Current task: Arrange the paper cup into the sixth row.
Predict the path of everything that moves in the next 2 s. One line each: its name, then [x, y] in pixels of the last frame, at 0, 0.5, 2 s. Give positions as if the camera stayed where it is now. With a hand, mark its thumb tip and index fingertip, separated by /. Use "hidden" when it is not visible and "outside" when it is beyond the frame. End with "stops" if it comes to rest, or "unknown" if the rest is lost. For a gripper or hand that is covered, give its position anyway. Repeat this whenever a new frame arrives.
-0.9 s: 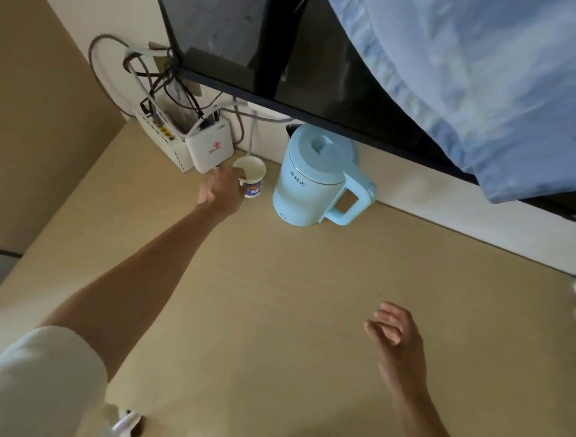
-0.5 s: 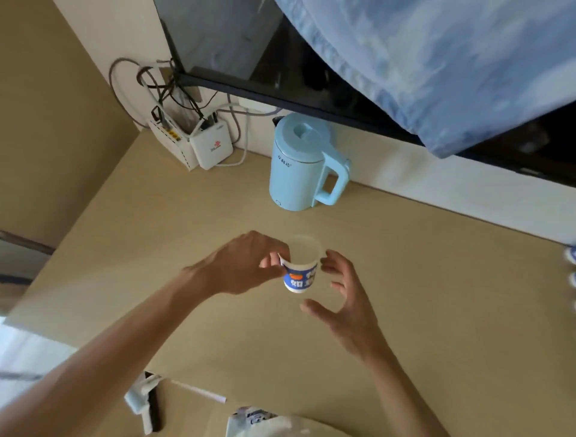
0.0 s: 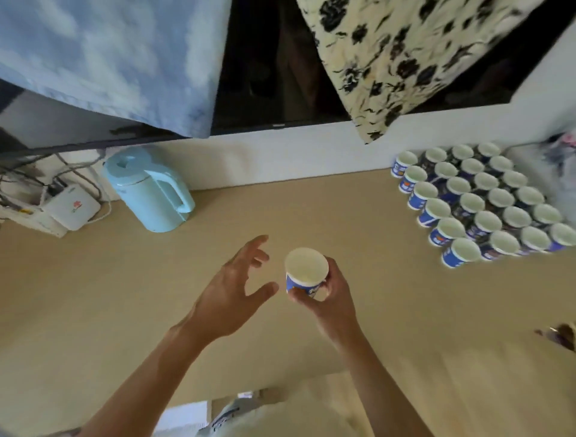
blue and white paper cup: [306, 271] [547, 338] [477, 280]
left hand: [276, 286]/[266, 237] [487, 346]/[475, 308] [483, 268]/[462, 257]
right hand: [290, 291]/[305, 258] [526, 353]/[544, 326] [474, 296]/[477, 271]

